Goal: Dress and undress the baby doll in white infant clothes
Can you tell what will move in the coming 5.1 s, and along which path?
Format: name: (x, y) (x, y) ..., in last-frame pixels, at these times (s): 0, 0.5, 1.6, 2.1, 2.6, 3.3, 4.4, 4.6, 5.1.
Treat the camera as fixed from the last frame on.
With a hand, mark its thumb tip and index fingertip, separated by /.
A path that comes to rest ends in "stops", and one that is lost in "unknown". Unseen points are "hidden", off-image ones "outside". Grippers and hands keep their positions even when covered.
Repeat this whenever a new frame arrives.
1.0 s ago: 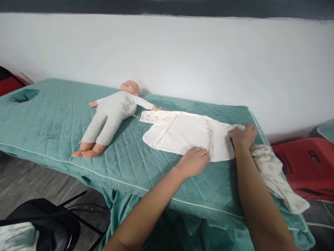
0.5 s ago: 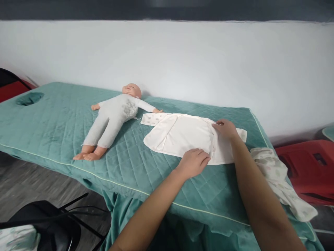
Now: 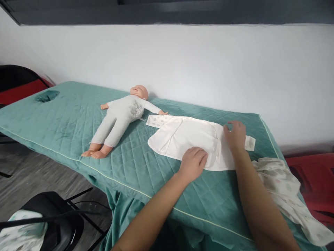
baby doll with white cloth body: (123, 112) (123, 112) (123, 112) (125, 114) (133, 109) (200, 135) (201, 140) (203, 141) (204, 142)
white infant wrap shirt: (195, 140) (193, 140) (189, 141) (177, 138) (177, 138) (177, 138) (179, 141) stops
left hand: (206, 156)/(207, 156) (184, 129)/(183, 118) (152, 130)/(157, 124) (103, 112)/(112, 117) (112, 107)/(123, 109) (184, 135)/(186, 131) (167, 121)/(168, 121) (166, 122)/(168, 122) (165, 120)/(167, 119)
right hand: (225, 126)/(226, 123) (195, 137)/(204, 129) (173, 130)/(175, 121) (138, 94)/(150, 93) (140, 79)/(155, 80) (206, 110)/(217, 103) (176, 120)/(175, 116) (174, 122)/(177, 118) (177, 124)/(181, 122)

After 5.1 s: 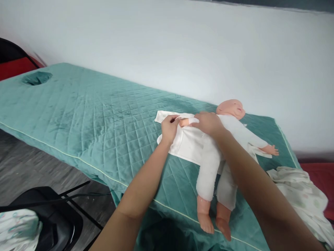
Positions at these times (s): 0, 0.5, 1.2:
baby doll with white cloth body: (220, 146) (221, 144) (222, 139)
left hand: (179, 118)/(180, 117) (177, 125)/(177, 124) (193, 126)/(192, 126)
right hand: (192, 123)/(196, 122) (198, 120)/(198, 115) (247, 137)/(245, 136)

